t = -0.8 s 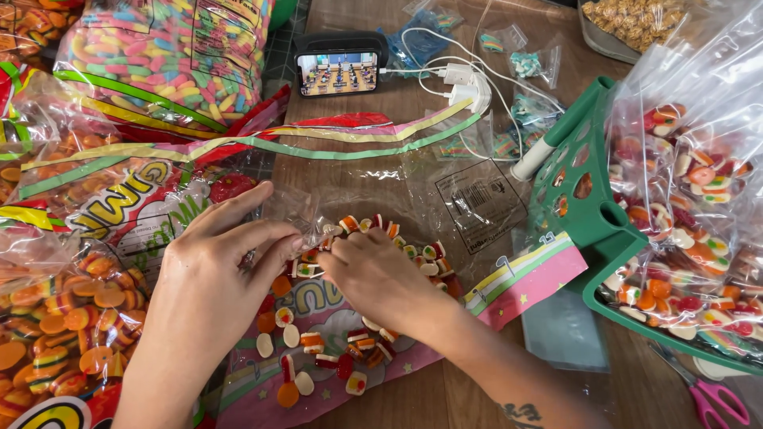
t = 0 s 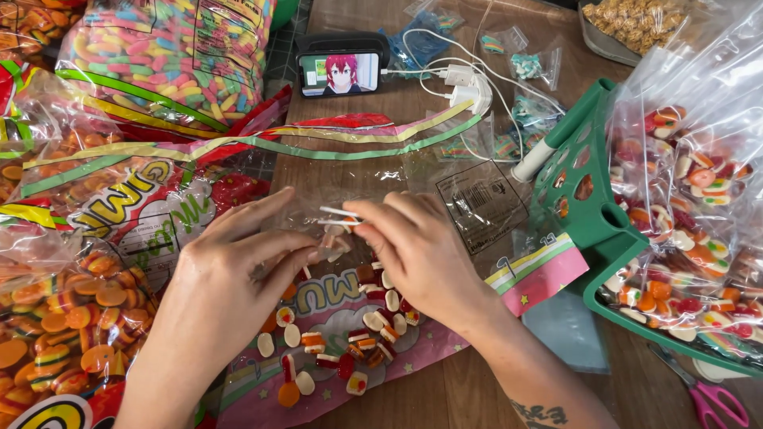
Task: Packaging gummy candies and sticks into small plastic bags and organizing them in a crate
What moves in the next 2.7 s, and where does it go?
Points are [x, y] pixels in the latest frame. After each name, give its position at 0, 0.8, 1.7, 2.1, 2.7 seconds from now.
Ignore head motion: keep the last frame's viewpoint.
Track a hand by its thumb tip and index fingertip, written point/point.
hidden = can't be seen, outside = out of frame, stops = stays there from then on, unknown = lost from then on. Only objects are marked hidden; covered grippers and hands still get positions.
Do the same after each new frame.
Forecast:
small clear plastic bag: [317, 231] [288, 227] [293, 230] stops
left hand: [307, 252]/[312, 243] [278, 232]/[284, 223] [286, 234]/[290, 229] [282, 234]/[287, 226] [292, 238]/[293, 228]
right hand: [363, 228]/[351, 205] [340, 266]/[331, 275] [351, 269]/[349, 287] [375, 261]/[366, 263] [364, 249]/[361, 253]

